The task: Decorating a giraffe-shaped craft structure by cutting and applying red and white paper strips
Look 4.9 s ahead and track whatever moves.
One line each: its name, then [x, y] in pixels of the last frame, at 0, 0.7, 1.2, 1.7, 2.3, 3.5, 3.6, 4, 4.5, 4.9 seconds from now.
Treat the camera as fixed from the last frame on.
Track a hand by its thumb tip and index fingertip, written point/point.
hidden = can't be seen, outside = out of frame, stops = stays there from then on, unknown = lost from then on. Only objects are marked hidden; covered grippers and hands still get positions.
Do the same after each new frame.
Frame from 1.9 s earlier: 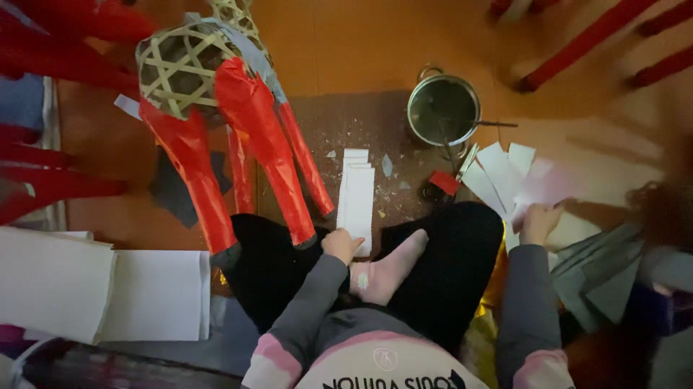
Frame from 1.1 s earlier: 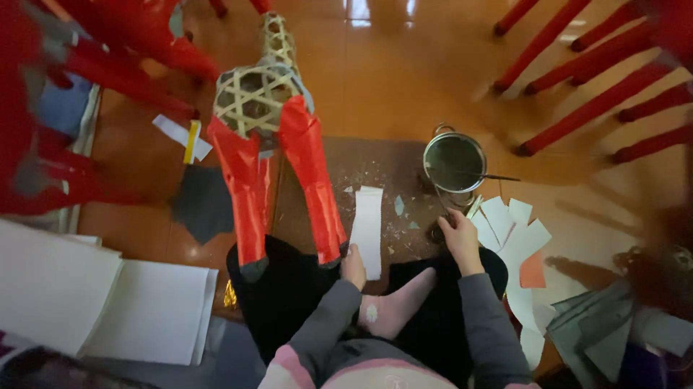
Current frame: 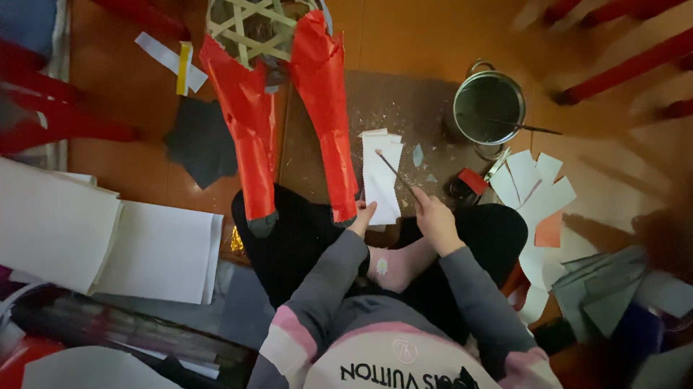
thin glue brush: [397, 175] [398, 223] [414, 239] [380, 160] hidden [488, 139] stops
red paper strip with white back: [381, 182] [381, 174] [379, 170] [378, 177] [381, 179] [386, 175] [387, 175] [388, 178] [397, 151] [402, 171]
left hand: [378, 201]/[372, 204] [373, 195]/[372, 193] [377, 196]/[378, 195] [374, 198]/[372, 198] [374, 200]/[373, 197] [380, 209]/[381, 207] [380, 208]/[382, 205] [383, 202]/[383, 202] [401, 167]/[403, 168] [399, 195]/[401, 195]
right hand: [417, 204]/[414, 189] [414, 254]/[414, 239] [434, 273]/[431, 250] [398, 187]/[391, 170] [424, 202]/[422, 179] [400, 208]/[401, 204] [400, 209]/[402, 203] [395, 207]/[393, 202] [384, 208]/[388, 195] [397, 199]/[414, 160]

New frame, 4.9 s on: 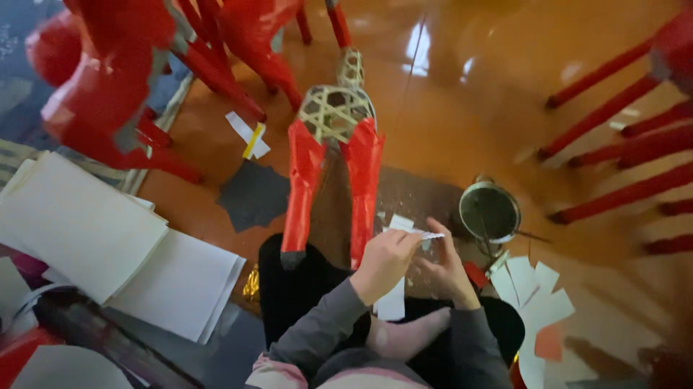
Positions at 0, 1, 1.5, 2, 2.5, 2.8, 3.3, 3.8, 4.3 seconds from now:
red paper strip with white back: [418, 233] [370, 167] [351, 172] [351, 172] [348, 169] [345, 174] [344, 173] [351, 174] [351, 174]
left hand: [417, 240]/[418, 240] [290, 160]/[297, 160] [290, 160]/[294, 162] [293, 161]/[298, 163] [301, 157]/[301, 156] [296, 154]/[305, 159] [288, 147]/[313, 167] [292, 148]/[304, 162] [389, 347]/[396, 346]
right hand: [412, 259]/[428, 228] [424, 175]/[422, 167] [408, 163]/[404, 161] [409, 159]/[398, 168] [396, 160]/[393, 166] [393, 165]/[375, 177] [411, 176]/[393, 174] [422, 197]/[412, 182] [406, 299]/[405, 295]

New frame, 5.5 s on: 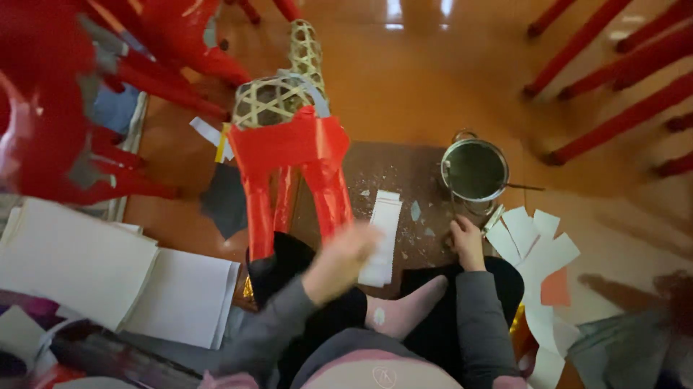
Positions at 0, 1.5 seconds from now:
thin glue brush: [453, 203] [490, 211]
left hand: [373, 252]/[381, 239] [322, 220]/[301, 195]
right hand: [455, 223]/[458, 215] [480, 219]/[490, 217]

